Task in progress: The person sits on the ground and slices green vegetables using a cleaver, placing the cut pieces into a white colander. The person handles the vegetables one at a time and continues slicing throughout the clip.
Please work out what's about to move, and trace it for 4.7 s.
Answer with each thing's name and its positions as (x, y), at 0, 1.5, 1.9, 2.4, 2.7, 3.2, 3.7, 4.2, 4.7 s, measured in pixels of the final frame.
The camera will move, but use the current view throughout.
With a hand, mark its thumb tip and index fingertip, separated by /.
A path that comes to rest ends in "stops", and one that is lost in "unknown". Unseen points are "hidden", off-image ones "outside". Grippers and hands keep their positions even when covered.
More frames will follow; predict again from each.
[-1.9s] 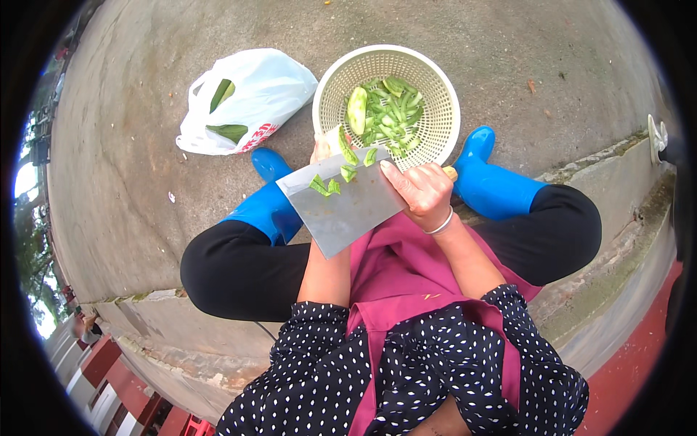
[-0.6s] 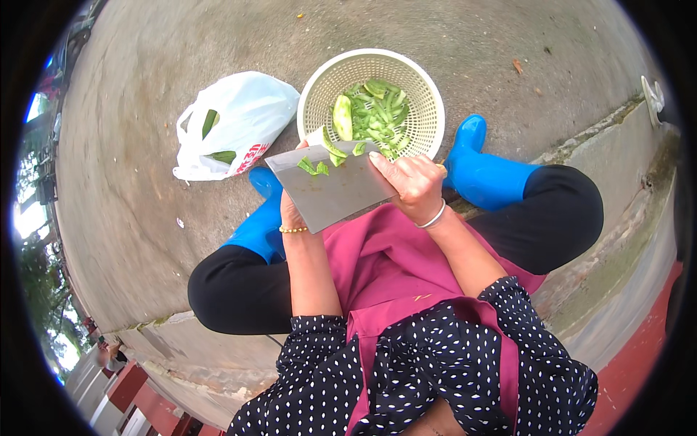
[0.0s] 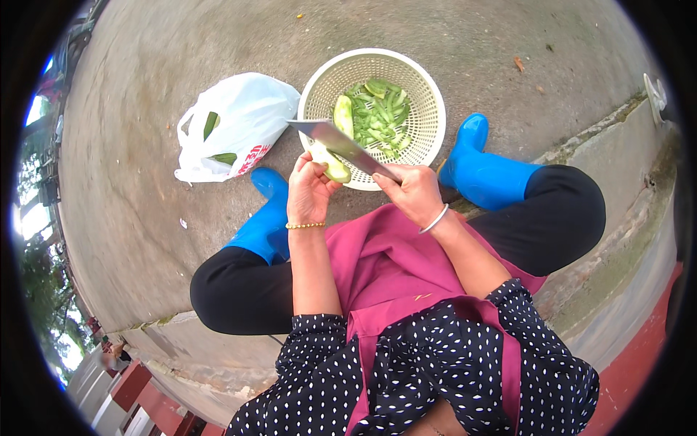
steel cleaver: (343, 146) (329, 202) (340, 183) (326, 208) (328, 198) (413, 98) (323, 178) (385, 111) (459, 82)
pale slender gourd piece: (329, 162) (320, 145) (316, 138) (327, 144) (327, 140) (331, 153) (325, 141) (311, 144) (379, 151)
left hand: (313, 161)/(318, 146) (311, 166)/(323, 144) (310, 167)/(319, 145) (307, 162)/(316, 144) (292, 168)/(308, 151) (325, 162)/(336, 137) (303, 154)/(322, 139) (318, 143)/(316, 135) (369, 108)/(376, 96)
right hand: (376, 179)/(374, 168) (382, 177)/(372, 162) (390, 164)/(383, 150) (381, 179)/(371, 166) (383, 174)/(373, 160) (406, 139)/(404, 150) (374, 174)/(369, 159) (400, 149)/(400, 143) (436, 120)/(431, 129)

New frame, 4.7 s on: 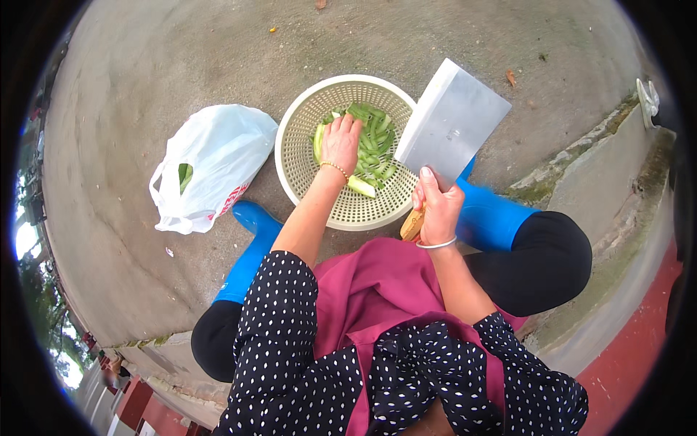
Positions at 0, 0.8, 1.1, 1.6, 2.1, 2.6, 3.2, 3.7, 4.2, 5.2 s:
steel cleaver: (451, 123) (390, 126) (314, 264) (303, 293) (307, 287) (314, 260) (310, 270) (313, 233) (305, 292) (308, 282)
short green gourd chunk: hidden (315, 167) (290, 208) (303, 198) (305, 209) (302, 203) (298, 218) (299, 217) (299, 217) (304, 210)
left hand: (349, 137)/(356, 123) (290, 152)/(322, 139) (267, 201)/(297, 193) (287, 194)/(291, 187) (291, 198)/(306, 186) (291, 205)/(305, 191) (273, 211)/(295, 200) (275, 214)/(294, 197) (272, 199)/(295, 187) (278, 203)/(307, 195)
right hand: (424, 168)/(418, 178) (391, 183)/(389, 177) (368, 243)/(356, 231) (355, 263)/(341, 260) (359, 257)/(345, 251) (362, 239)/(350, 232) (363, 244)/(351, 234) (368, 229)/(358, 216) (357, 261)/(344, 254) (357, 251)/(343, 244)

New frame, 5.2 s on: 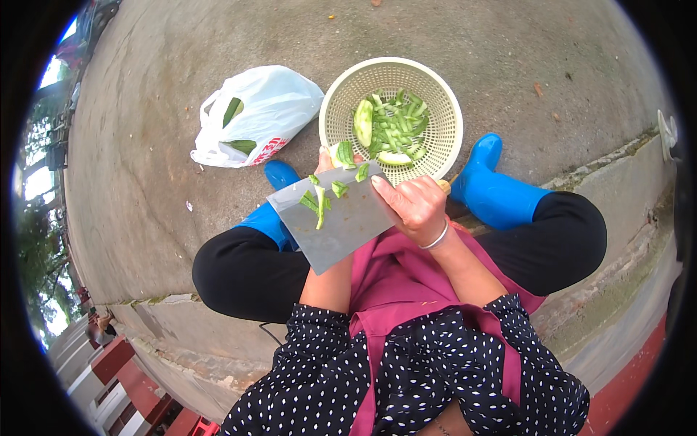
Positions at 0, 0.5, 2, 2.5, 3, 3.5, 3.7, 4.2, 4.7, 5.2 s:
steel cleaver: (333, 215) (349, 177) (328, 221) (325, 229) (335, 208) (338, 209) (326, 228) (335, 210) (380, 140) (424, 111)
short green gourd chunk: (342, 155) (344, 147) (331, 162) (337, 163) (339, 162) (335, 158) (335, 163) (337, 159) (341, 170) (381, 145)
left hand: (318, 150)/(345, 149) (316, 162)/(329, 149) (301, 155)/(326, 147) (306, 155)/(341, 152) (314, 161)/(338, 155) (309, 153)/(336, 143) (306, 151)/(338, 148) (312, 157)/(339, 151) (314, 152)/(338, 147) (374, 134)/(380, 133)
right hand: (386, 196)/(376, 179) (397, 178)/(391, 163) (383, 203)/(374, 186) (379, 210)/(369, 194) (386, 195)/(377, 180) (390, 198)/(382, 181) (382, 208)/(372, 193) (386, 198)/(377, 183) (402, 173)/(400, 161) (435, 153)/(440, 135)

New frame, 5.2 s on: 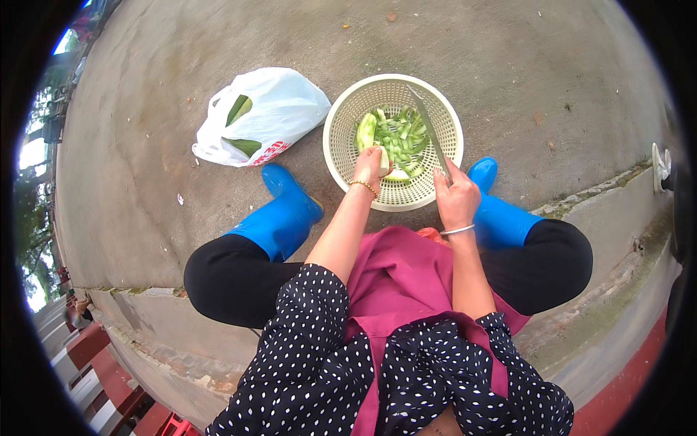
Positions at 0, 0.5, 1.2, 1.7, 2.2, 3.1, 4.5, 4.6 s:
steel cleaver: (430, 131) (396, 149) (476, 114) (477, 100) (482, 91) (464, 99) (411, 152) (407, 152)
long green gourd with stem: hidden hidden hidden hidden hidden (231, 119) (371, 162) (370, 163)
left hand: (377, 148)/(382, 148) (430, 169)/(435, 150) (347, 132)/(341, 134) (275, 110)/(272, 105) (231, 157)/(222, 154) (246, 133)/(245, 130) (355, 171)/(358, 154) (354, 170)/(357, 154)
right hand: (437, 172)/(443, 156) (435, 188)/(427, 174) (531, 160)/(520, 126) (516, 154)/(513, 121) (511, 143)/(512, 119) (498, 148)/(497, 123) (434, 188)/(434, 189) (430, 188)/(431, 189)

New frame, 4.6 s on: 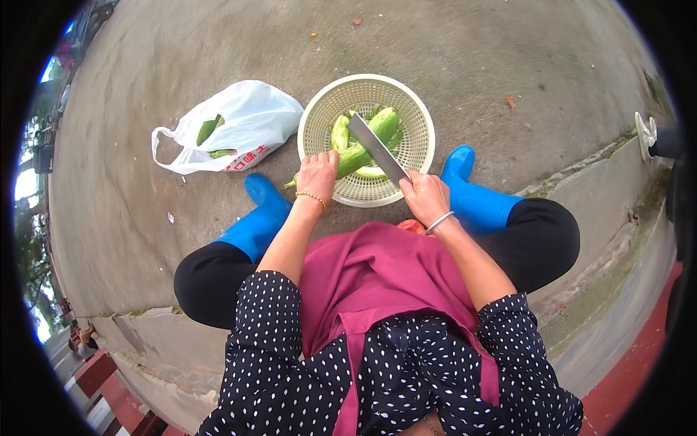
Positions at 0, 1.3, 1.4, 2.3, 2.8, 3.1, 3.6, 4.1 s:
steel cleaver: (376, 147) (397, 122) (397, 125) (361, 127) (338, 181) (346, 163) (336, 197) (348, 164)
long green gourd with stem: (344, 163) (330, 161) (367, 165) (346, 158) (306, 200) (342, 179) (338, 162) (344, 180)
green gourd half with rounded tip: (383, 123) hidden hidden (398, 146) stops
left hand: (329, 172)/(330, 157) (350, 168)/(323, 140) (384, 192)/(366, 148) (352, 175)/(329, 145) (349, 176)/(338, 161) (338, 188)/(336, 166) (327, 170)/(332, 163) (350, 194)/(340, 171)
right hand: (402, 180)/(403, 181) (394, 152)/(391, 168) (400, 151)/(391, 166) (394, 159)/(395, 146) (377, 174)/(376, 168) (378, 173)/(375, 168) (373, 186)/(371, 179) (383, 173)/(384, 172)

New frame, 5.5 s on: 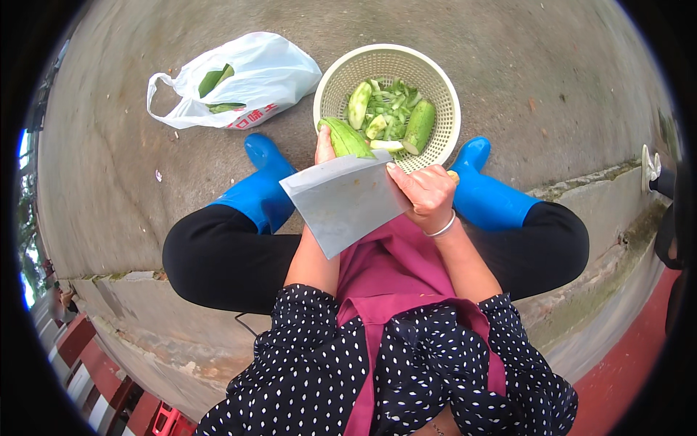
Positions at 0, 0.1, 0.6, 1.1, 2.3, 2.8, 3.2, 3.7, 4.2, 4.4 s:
steel cleaver: (345, 201) (362, 158) (344, 208) (348, 189) (334, 227) (356, 158) (336, 211) (347, 179) (342, 180) (346, 171)
long green gourd with stem: (346, 142) (338, 129) (343, 137) (348, 131) (339, 146) (333, 126) (345, 134) (346, 128) stops
left hand: (321, 124)/(348, 127) (320, 126)/(346, 122) (320, 122)/(348, 124) (332, 123)/(360, 118) (313, 125)/(343, 124) (324, 129)/(343, 125) (324, 127)/(351, 120) (322, 134)/(344, 127) (320, 136)/(341, 131) (320, 137)/(340, 132)
right hand: (398, 181)/(391, 165) (404, 165)/(403, 154) (393, 183)/(388, 173) (396, 176)/(393, 169) (395, 201)/(383, 187) (401, 163)/(399, 155) (391, 187)/(386, 175) (397, 167)/(394, 158) (394, 166)/(394, 159) (398, 162)/(397, 154)

